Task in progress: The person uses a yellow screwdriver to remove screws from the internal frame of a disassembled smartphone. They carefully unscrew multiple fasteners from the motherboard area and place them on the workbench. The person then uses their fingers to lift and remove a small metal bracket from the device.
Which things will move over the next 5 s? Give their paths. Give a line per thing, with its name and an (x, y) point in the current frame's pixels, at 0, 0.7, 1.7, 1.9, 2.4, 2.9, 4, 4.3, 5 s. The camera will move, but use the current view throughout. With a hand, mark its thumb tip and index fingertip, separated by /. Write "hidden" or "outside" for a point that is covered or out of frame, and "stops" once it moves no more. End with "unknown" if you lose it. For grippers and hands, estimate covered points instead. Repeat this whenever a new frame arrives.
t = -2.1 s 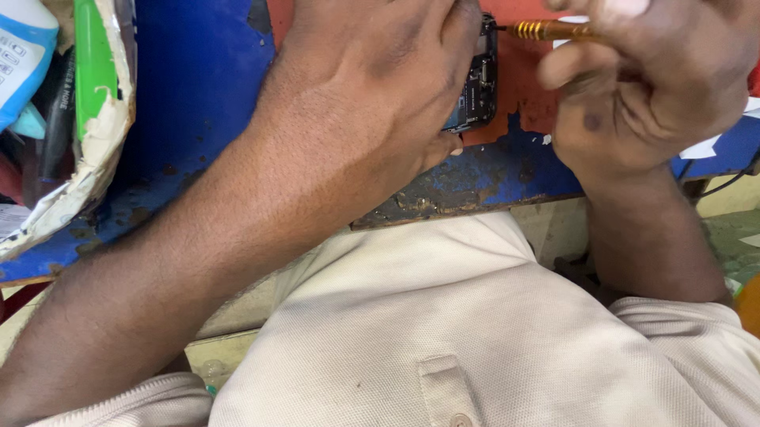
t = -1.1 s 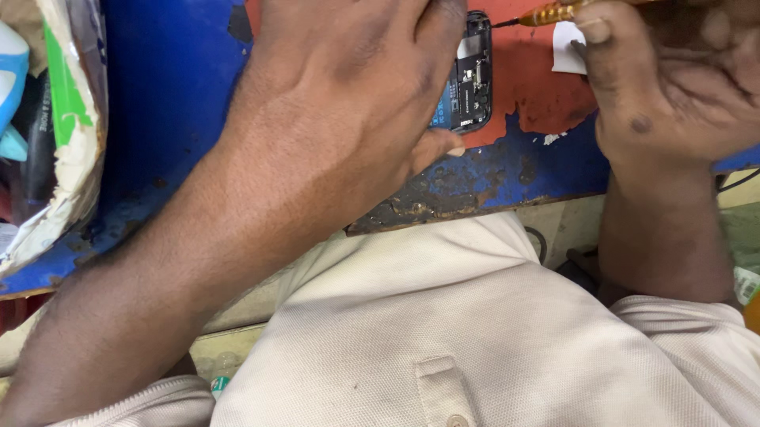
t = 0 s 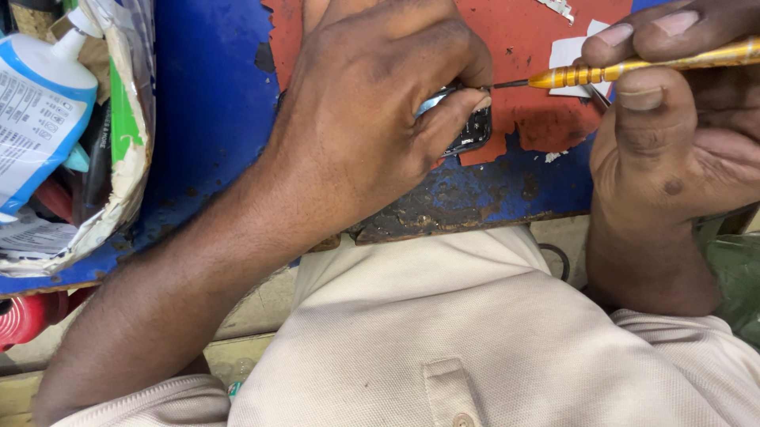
yellow precision screwdriver: (641, 68) (643, 49) (627, 36) (624, 36) (616, 48) (606, 58) (579, 47) stops
left hand: (472, 105)/(457, 95) (455, 88)/(446, 85) (443, 90)/(446, 79) (442, 90)/(447, 75) (438, 94)/(443, 76) (443, 91)/(444, 52) (445, 99)/(450, 79) (444, 107)/(453, 78) (446, 114)/(454, 87)
right hand: (644, 55)/(645, 54) (637, 58)/(639, 31) (610, 37)/(613, 28) (607, 40)/(610, 25) (591, 44)/(605, 30) (580, 51)/(613, 30) (560, 70)/(584, 12) (561, 70)/(590, 13) (558, 82)/(582, 30)

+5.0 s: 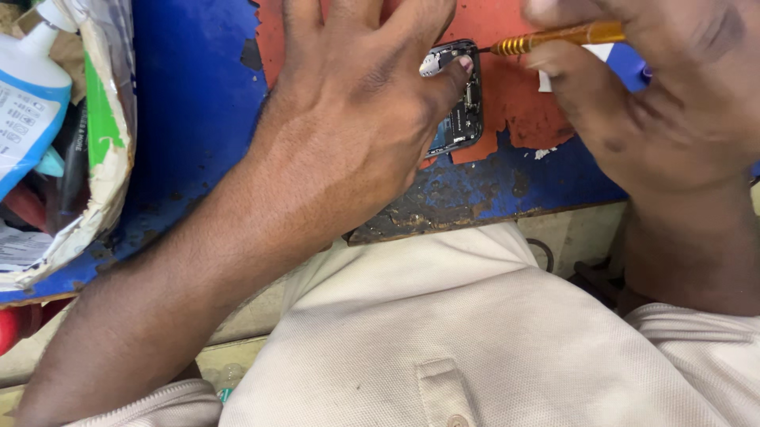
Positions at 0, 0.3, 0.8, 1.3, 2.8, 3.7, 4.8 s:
yellow precision screwdriver: (564, 38) (568, 40) (557, 54) (543, 51) (540, 46) (541, 49) (652, 46)
right hand: (543, 72)/(564, 18) (544, 58)/(572, 2) (532, 70)/(557, 20) (537, 72)/(561, 15) (534, 67)/(555, 26) (538, 55)/(554, 24) (633, 40)/(628, 32)

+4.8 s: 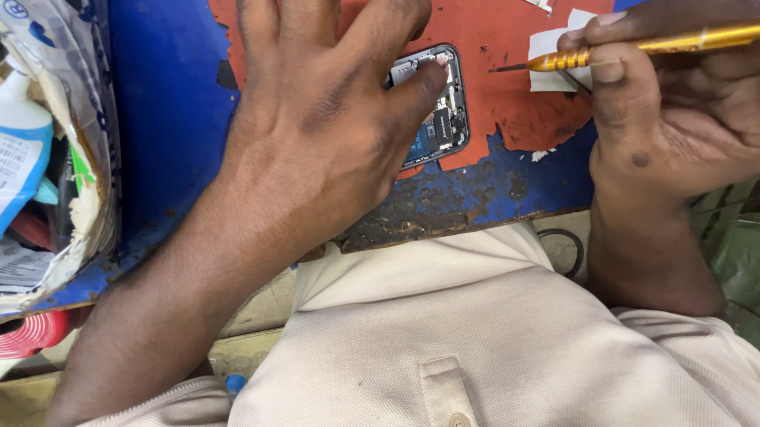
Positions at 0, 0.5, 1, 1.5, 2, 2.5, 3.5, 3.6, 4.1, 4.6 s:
yellow precision screwdriver: (635, 50) (580, 54) (575, 58) (644, 26) (628, 33) (619, 59) (584, 52) (567, 66) (490, 71) (558, 70)
left hand: (394, 130)/(414, 88) (403, 126)/(420, 82) (402, 122)/(422, 78) (391, 126)/(419, 78) (393, 125)/(420, 80) (395, 131)/(421, 80) (396, 118)/(419, 76) (395, 125)/(418, 79) (405, 118)/(412, 90) (410, 114)/(413, 83)
right hand: (614, 44)/(609, 35) (574, 46)/(572, 37) (568, 38)/(569, 29) (620, 42)/(609, 17) (601, 40)/(607, 16) (581, 45)/(618, 25) (545, 57)/(597, 18) (540, 61)/(590, 21) (510, 57)/(532, 15) (497, 57)/(513, 23)

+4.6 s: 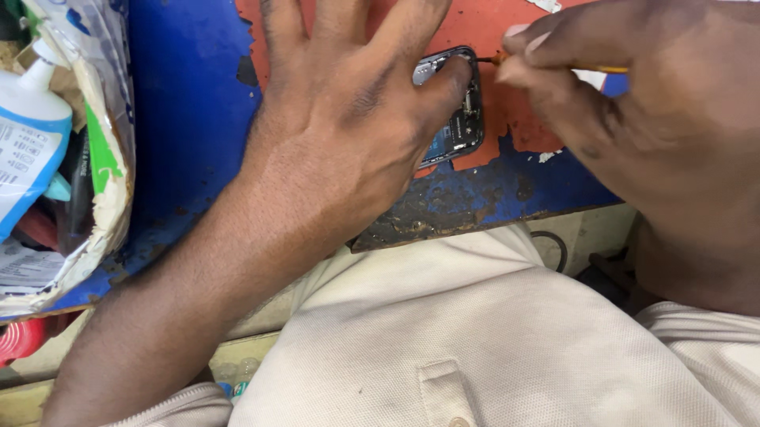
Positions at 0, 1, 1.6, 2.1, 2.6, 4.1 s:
yellow precision screwdriver: (588, 66) (549, 56) (743, 15) (655, 101) (712, 60) hidden
left hand: (432, 110)/(434, 79) (434, 108)/(443, 74) (429, 120)/(438, 82) (398, 112)/(422, 59) (372, 91)/(367, 57) (473, 108)/(472, 20)
right hand: (526, 53)/(545, 19) (514, 61)/(517, 37) (634, 68)/(698, 23) (624, 85)/(713, 46) (659, 48)/(636, 44) (717, 49)/(714, 45)

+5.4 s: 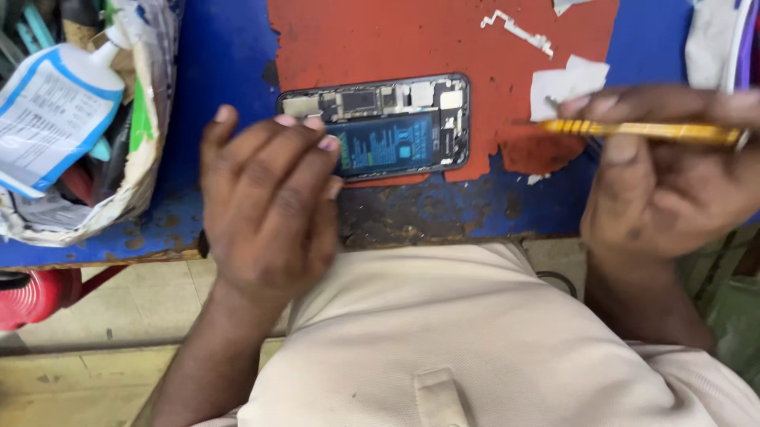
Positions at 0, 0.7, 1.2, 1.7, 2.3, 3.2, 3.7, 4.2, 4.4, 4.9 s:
yellow precision screwdriver: (647, 130) (593, 130) (582, 107) (555, 117) (542, 119) (492, 169) (608, 181) (723, 37) (752, 24) outside
left hand: (336, 167)/(334, 142) (397, 163)/(381, 117) (370, 143)/(375, 114) (357, 140)/(372, 114) (354, 135)/(370, 111) (340, 133)/(357, 95) (332, 129)/(350, 95) (319, 75)/(346, 9) (351, 28)/outside (353, 3)/outside
right hand: (628, 126)/(706, 93) (570, 123)/(600, 111) (553, 106)/(565, 95) (524, 116)/(582, 88) (520, 119)/(565, 83) (492, 155)/(457, 115) (559, 165)/(556, 126) (732, 88)/(717, 45) outside/(749, 28) (703, 28)/(689, 28)

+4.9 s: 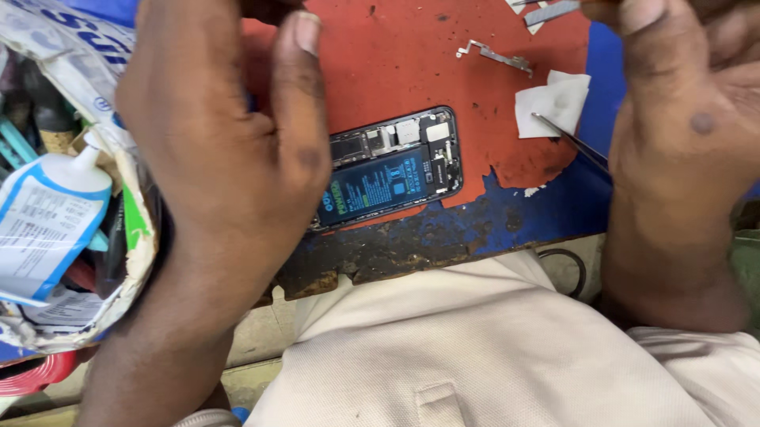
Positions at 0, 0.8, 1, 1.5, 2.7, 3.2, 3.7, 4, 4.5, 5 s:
yellow precision screwdriver: (600, 7) hidden hidden hidden hidden (457, 109) (505, 100) (482, 125) (505, 116) (495, 127)
small metal bracket: hidden hidden hidden hidden hidden (411, 120) (411, 112) (405, 109) (419, 119) (432, 124)
left hand: (270, 70)/(275, 29) (282, 51)/(289, 23) (292, 57)/(300, 30) (325, 79)/(328, 60) (335, 90)/(337, 64) (383, 108)/(377, 116) (391, 107)/(383, 126) (381, 111)/(374, 134) (382, 126)/(376, 137) (360, 126)/(365, 128)
right hand: (639, 34)/(627, 34) (546, 16)/(579, 36) (542, 9)/(581, 40) (577, 19)/(580, 39) (484, 44)/(483, 45) (467, 123)/(463, 115) (440, 110)/(445, 96) (437, 123)/(444, 103) (458, 119)/(454, 104) (457, 124)/(455, 115)

